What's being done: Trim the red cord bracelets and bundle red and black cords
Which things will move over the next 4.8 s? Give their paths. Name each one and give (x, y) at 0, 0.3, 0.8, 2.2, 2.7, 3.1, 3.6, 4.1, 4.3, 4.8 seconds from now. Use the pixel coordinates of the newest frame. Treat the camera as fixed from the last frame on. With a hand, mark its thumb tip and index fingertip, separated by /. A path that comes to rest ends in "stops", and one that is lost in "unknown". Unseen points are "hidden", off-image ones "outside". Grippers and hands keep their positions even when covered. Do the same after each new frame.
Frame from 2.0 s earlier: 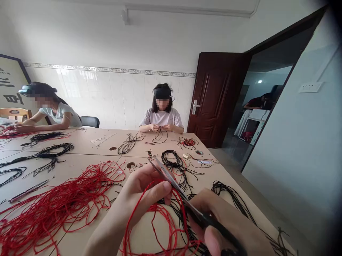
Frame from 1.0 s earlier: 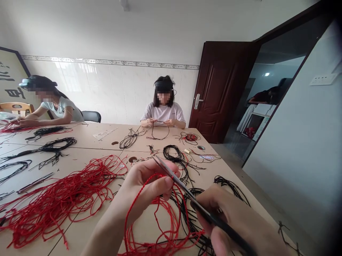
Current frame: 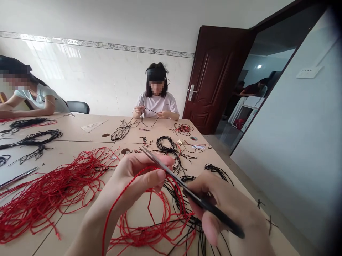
black-handled scissors: (185, 189) (185, 189) (186, 192) (183, 192) (179, 190) (181, 187) (181, 184) (180, 183) (179, 184) (186, 187)
left hand: (171, 169)/(168, 163) (171, 172)/(171, 166) (173, 175)/(171, 169) (171, 184)/(170, 178) unknown
right hand: (205, 243)/(206, 213) (205, 246)/(207, 213) (200, 252)/(208, 214) outside/(207, 211) (190, 247)/(200, 213) (186, 234)/(198, 208) (187, 229)/(197, 204) (188, 234)/(199, 206) (189, 241)/(200, 207) (213, 250)/(205, 210)

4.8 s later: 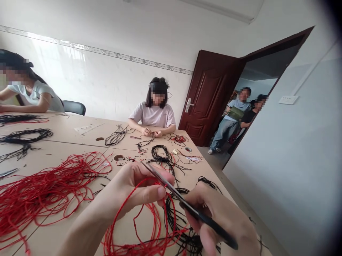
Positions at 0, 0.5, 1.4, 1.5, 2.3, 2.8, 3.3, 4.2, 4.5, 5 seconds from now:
left hand: (172, 183)/(171, 184) (176, 189)/(177, 189) (162, 186)/(161, 180) (161, 186)/(161, 180) (180, 199)/(175, 191) (175, 194)/(173, 185) (177, 191)/(176, 187) (175, 182)/(176, 181) (174, 185)/(174, 181) (175, 185)/(171, 180)
right hand: outside/(200, 225) outside/(205, 224) (184, 254)/(199, 222) (184, 253)/(200, 223) (186, 252)/(206, 222) (182, 254)/(204, 222) (182, 251)/(203, 221) (182, 251)/(203, 221) outside/(201, 221) (200, 253)/(202, 217)

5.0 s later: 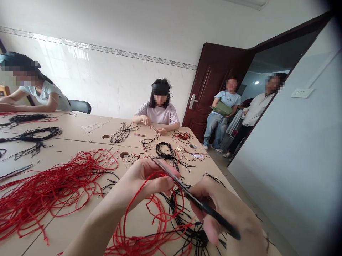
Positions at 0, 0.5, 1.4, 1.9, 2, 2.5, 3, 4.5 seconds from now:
black-handled scissors: (186, 191) (187, 189) (190, 196) (188, 198) stops
red cord bracelet: (152, 176) (154, 172) (155, 177) (156, 181) (155, 180) (152, 182) (154, 180) (151, 182)
left hand: (181, 181)/(178, 177) (177, 177)/(179, 175) (178, 184)/(181, 183) (179, 187)/(181, 186) (180, 190)/(181, 186) (177, 188)/(180, 187) (179, 193)/(179, 185) (174, 191)/(180, 189)
right hand: (208, 248)/(208, 213) (205, 247)/(204, 212) outside/(208, 215) outside/(206, 220) outside/(206, 218) outside/(206, 219) outside/(208, 220) outside/(209, 218)

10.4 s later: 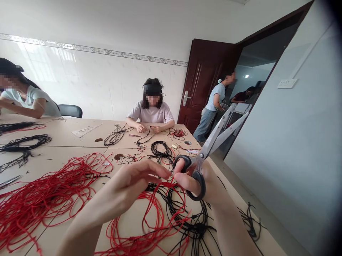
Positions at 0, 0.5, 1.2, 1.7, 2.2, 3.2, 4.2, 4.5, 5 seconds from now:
black-handled scissors: (202, 156) (197, 154) (209, 166) (223, 188) (240, 214) (221, 223) (215, 226) (212, 223) (210, 222)
red cord bracelet: (163, 185) (171, 190) (173, 190) (174, 193) (185, 208) (194, 230) (196, 235) (196, 233) (193, 231)
left hand: (158, 179)/(168, 179) (173, 179)/(168, 181) (166, 180)/(172, 179) (170, 188)/(174, 182) (180, 203)/(186, 194) (191, 231)/(197, 213) (196, 237)/(201, 215) (194, 236)/(200, 215) (194, 230)/(200, 213)
right hand: (172, 178)/(175, 181) (173, 176)/(178, 178) (194, 191)/(198, 188) unknown

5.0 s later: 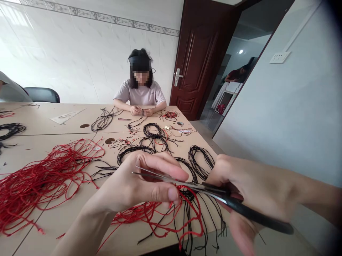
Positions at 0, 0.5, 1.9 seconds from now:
right hand: outside/(244, 211) (223, 255)/(246, 214) (223, 255)/(237, 197)

